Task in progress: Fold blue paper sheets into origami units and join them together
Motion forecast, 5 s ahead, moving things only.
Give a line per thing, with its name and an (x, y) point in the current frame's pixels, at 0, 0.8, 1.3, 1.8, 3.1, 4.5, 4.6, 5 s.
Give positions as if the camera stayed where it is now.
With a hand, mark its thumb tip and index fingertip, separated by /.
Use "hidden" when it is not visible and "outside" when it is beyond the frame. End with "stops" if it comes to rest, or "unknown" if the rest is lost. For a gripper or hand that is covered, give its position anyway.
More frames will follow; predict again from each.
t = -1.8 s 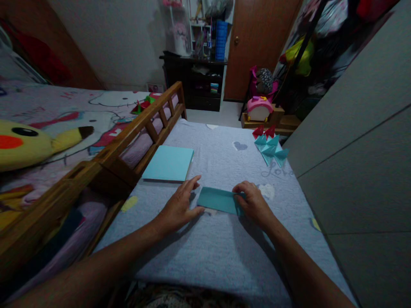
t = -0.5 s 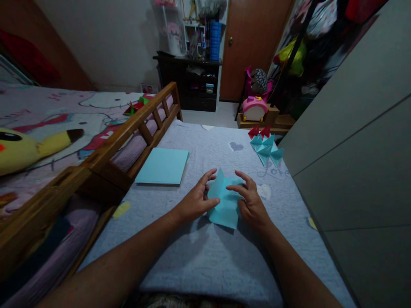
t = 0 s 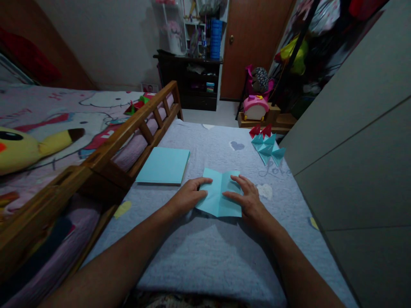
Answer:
left hand: (209, 194)/(214, 182) (204, 209)/(218, 195) (211, 193)/(206, 196) (210, 192)/(208, 190) (212, 187)/(209, 173) (213, 184)/(205, 190) stops
right hand: (237, 204)/(223, 195) (238, 198)/(229, 195) (240, 192)/(244, 199) (238, 194)/(238, 192) (241, 186)/(242, 193) stops

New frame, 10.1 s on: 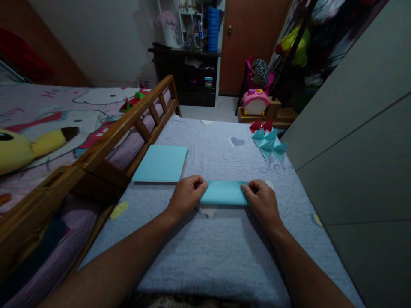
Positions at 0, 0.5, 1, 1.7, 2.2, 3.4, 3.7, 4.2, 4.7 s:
left hand: (208, 183)/(205, 190) (207, 187)/(206, 191) (207, 187)/(211, 183) (214, 200)/(214, 195) (214, 205)/(215, 195) (207, 204)/(218, 195) (216, 221)/(226, 204) (198, 230)/(204, 208) (207, 231)/(215, 211)
right hand: (243, 184)/(247, 192) (242, 187)/(244, 192) (240, 188)/(237, 189) (226, 197)/(237, 191) (218, 202)/(235, 192) (243, 200)/(237, 191) (236, 210)/(226, 207) (237, 209)/(226, 204) (224, 222)/(217, 204)

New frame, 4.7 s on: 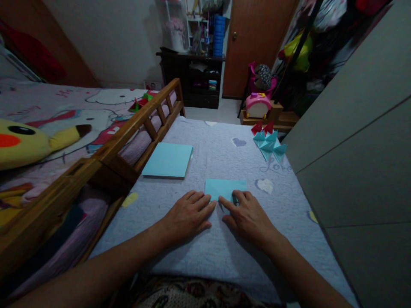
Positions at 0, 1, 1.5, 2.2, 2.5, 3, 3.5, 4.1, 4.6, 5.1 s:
light blue square paper sheet: (226, 190) (227, 190) (228, 192) (230, 177) (227, 188) stops
left hand: (209, 222)/(216, 205) (213, 206)/(216, 178) (217, 203)/(220, 175) (214, 179)/(215, 177) (213, 176)/(209, 163) (216, 192)/(225, 181) (215, 208)/(226, 187) (212, 204)/(222, 186) (206, 193)/(219, 186) (209, 198)/(220, 186)
right hand: (225, 215)/(219, 198) (247, 200)/(244, 183) (245, 187)/(241, 187) (251, 179)/(252, 168) (249, 184)/(247, 168) (242, 191)/(236, 182) (239, 201)/(229, 185) (240, 203)/(230, 187) (251, 208)/(231, 186) (244, 209)/(231, 188)

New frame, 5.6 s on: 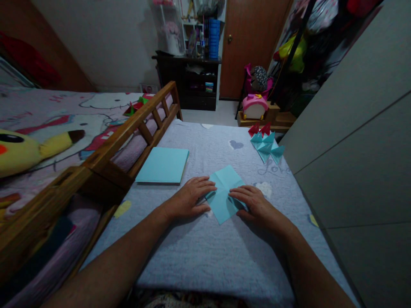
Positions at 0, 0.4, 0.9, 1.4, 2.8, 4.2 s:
left hand: (210, 208)/(218, 190) (214, 211)/(218, 197) (215, 227)/(223, 196) (219, 232)/(229, 194) (211, 198)/(216, 195) (216, 196)/(213, 186)
right hand: (238, 209)/(225, 196) (237, 209)/(226, 198) (241, 211)/(225, 198) (241, 211)/(225, 197) (239, 204)/(234, 202) (238, 197)/(233, 187)

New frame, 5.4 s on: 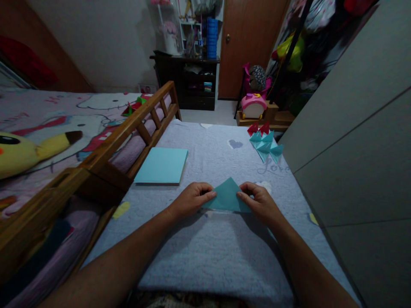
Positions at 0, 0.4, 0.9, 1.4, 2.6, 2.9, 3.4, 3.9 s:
light blue square paper sheet: (227, 197) (229, 202) (229, 204) (229, 206) (230, 210) stops
left hand: (218, 193)/(213, 202) (219, 198)/(215, 205) (219, 201)/(215, 208) (219, 201)/(215, 209) (220, 205)/(216, 212) stops

